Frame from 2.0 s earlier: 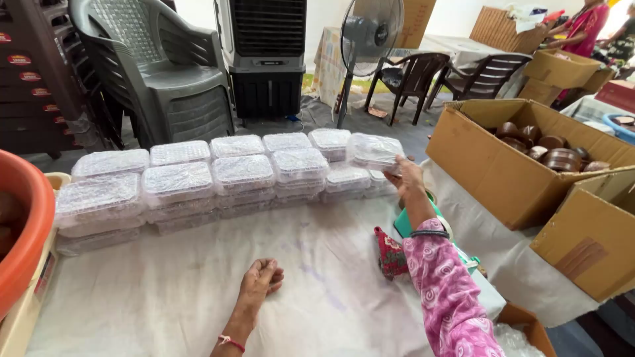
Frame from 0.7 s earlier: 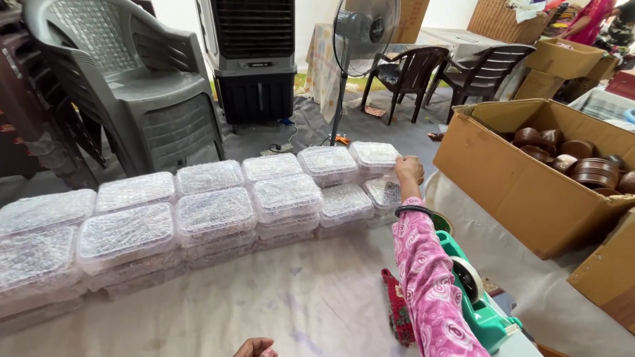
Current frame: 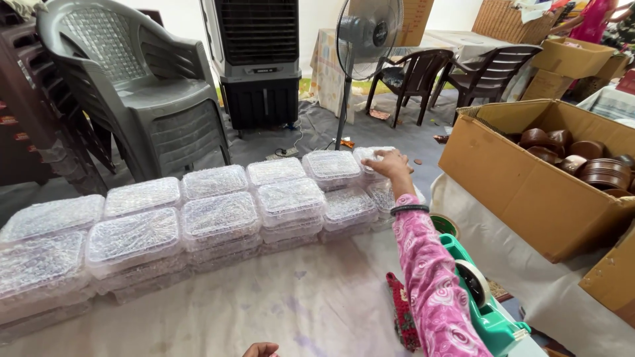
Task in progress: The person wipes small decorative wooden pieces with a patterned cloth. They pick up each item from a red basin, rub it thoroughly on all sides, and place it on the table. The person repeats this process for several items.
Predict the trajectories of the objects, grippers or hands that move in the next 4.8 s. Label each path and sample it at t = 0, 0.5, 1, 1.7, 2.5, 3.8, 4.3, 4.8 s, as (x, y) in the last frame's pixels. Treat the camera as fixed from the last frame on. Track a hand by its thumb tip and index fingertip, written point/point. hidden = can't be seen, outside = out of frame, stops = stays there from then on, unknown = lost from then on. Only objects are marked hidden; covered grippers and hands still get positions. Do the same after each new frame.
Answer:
bubble-wrapped plastic container: (377, 161) (379, 162) (382, 174) stops
red patterned cloth: (402, 312) (402, 312) (402, 312) (365, 307) (301, 301) (301, 310) (298, 305) (299, 323)
carved wooden printing block: hidden hidden hidden hidden hidden hidden (259, 347) (279, 339)
right hand: (360, 160)/(378, 150) (365, 158)/(376, 150) (438, 183)/(430, 185) (374, 321)/(365, 303) (309, 319)/(309, 291) (308, 337)/(301, 299) (306, 327)/(292, 309) (306, 328)/(298, 299)

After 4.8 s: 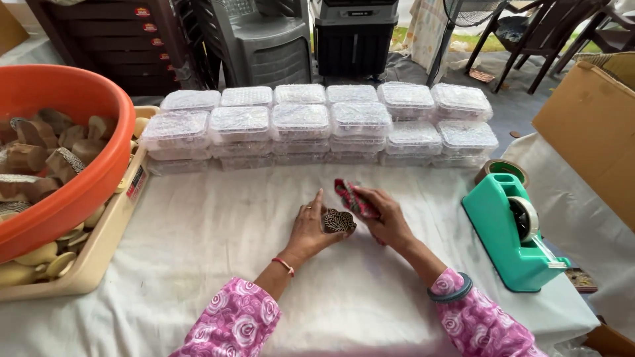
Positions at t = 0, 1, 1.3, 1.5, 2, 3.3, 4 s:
red patterned cloth: (356, 202) (336, 219) (341, 215) (347, 210) (356, 215) (353, 214) (363, 210)
left hand: (348, 238)/(319, 189) (346, 239)/(320, 184) (350, 240)/(321, 184) (348, 240)/(322, 184) (334, 218)/(320, 186) (337, 224)/(323, 184) (344, 230)/(330, 189)
right hand: (360, 211)/(358, 186) (352, 227)/(339, 212) (354, 225)/(343, 207) (353, 228)/(345, 206) (351, 213)/(351, 198) (356, 225)/(350, 203) (362, 209)/(361, 194)

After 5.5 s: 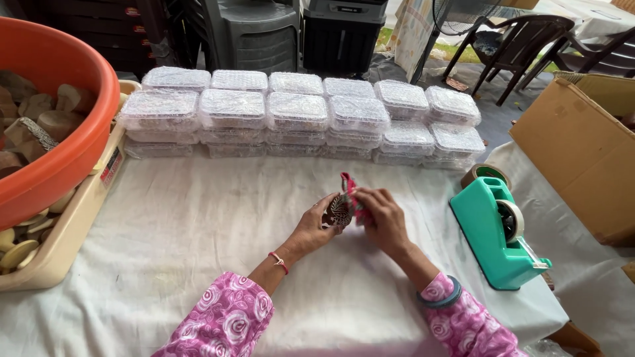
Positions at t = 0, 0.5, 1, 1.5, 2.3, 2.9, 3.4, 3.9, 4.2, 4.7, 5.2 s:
red patterned cloth: (354, 200) (354, 196) (360, 198) (353, 198) (364, 202) (365, 199) (361, 208) (353, 214) (359, 212) (357, 201) (351, 198)
carved wooden printing block: (337, 211) (337, 208) (337, 207) (334, 205) (330, 199) (344, 202) (339, 199) (326, 195) (333, 193) (332, 200) (333, 209)
left hand: (343, 227)/(339, 194) (345, 224)/(340, 190) (344, 225)/(338, 189) (342, 224)/(337, 189) (342, 217)/(335, 188) (339, 208)/(339, 194) (331, 202)/(331, 196) (327, 200)/(319, 192) (333, 206)/(324, 187) (340, 213)/(329, 183) (341, 220)/(336, 191)
right hand: (356, 218)/(351, 196) (358, 215)/(353, 191) (366, 212)/(360, 189) (365, 210)/(354, 189) (362, 202)/(362, 186) (362, 201)/(365, 187) (349, 213)/(353, 187) (353, 216)/(348, 195) (356, 214)/(355, 191) (364, 219)/(354, 191) (359, 220)/(345, 194)

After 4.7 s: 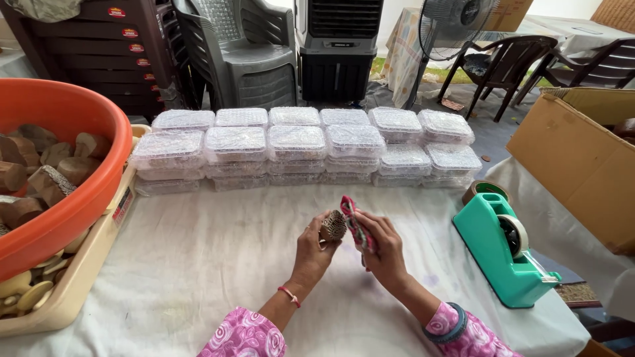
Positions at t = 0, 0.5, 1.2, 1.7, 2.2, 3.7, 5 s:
red patterned cloth: (356, 227) (351, 224) (362, 232) (338, 246) (366, 234) (372, 240) (329, 248)
carved wooden printing block: (332, 227) (335, 236) (338, 226) (320, 216) (335, 226) (341, 235) (317, 228)
left hand: (342, 240)/(329, 210) (343, 246)/(336, 217) (331, 227)/(335, 218) (316, 221)/(310, 211) (340, 234)/(335, 211) (346, 244)/(340, 219) (307, 221)/(319, 213)
right hand: (365, 244)/(352, 218) (360, 245)/(344, 221) (361, 233)/(359, 210) (353, 263)/(333, 247) (371, 238)/(362, 213) (369, 235)/(360, 229) (347, 277)/(324, 249)

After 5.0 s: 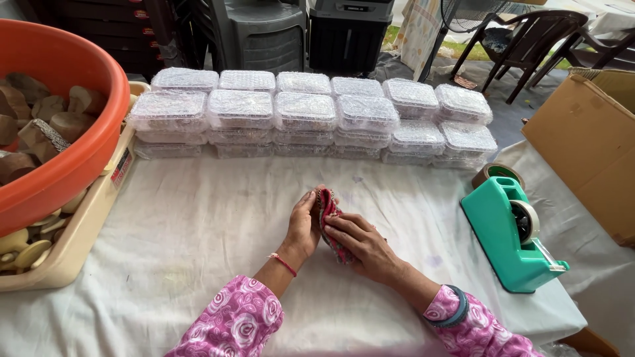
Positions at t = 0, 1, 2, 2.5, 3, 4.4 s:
red patterned cloth: (332, 222) (368, 201) (365, 219) (372, 205) (332, 230) (394, 195)
carved wooden printing block: (320, 201) (327, 205) (338, 205) (327, 200) (317, 200) (342, 167)
left hand: (311, 193)/(322, 186) (319, 189)/(328, 187) (335, 201)/(335, 189) (328, 197)/(322, 188) (315, 195)/(313, 186) (351, 174)/(331, 156)
right hand: (349, 251)/(327, 222) (374, 212)/(367, 197) (362, 216)/(358, 204) (374, 211)/(372, 195) (347, 249)/(332, 232) (400, 189)/(398, 183)

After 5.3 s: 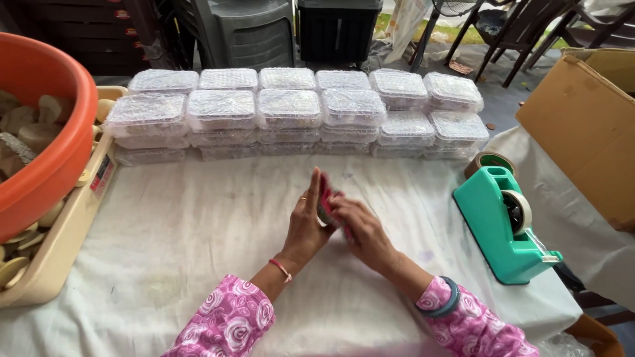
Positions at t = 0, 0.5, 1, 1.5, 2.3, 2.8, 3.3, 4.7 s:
red patterned cloth: (328, 201) (372, 199) (362, 224) (364, 209) (357, 204) (351, 205) (357, 194) (365, 195)
carved wooden printing block: (323, 213) (323, 197) (332, 195) (327, 198) (332, 202) (324, 192) (335, 208) (323, 200)
left hand: (343, 220)/(315, 170) (338, 211)/(299, 164) (341, 216)/(323, 171) (337, 215)/(312, 166) (337, 212)/(324, 168) (321, 192)/(314, 189) (330, 196)/(342, 199) (305, 186)/(325, 190)
right hand: (343, 223)/(337, 207) (378, 193)/(374, 184) (355, 203)/(346, 198) (357, 205)/(361, 196) (359, 209)/(348, 192) (352, 211)/(346, 193) (357, 213)/(357, 188) (366, 202)/(361, 184)

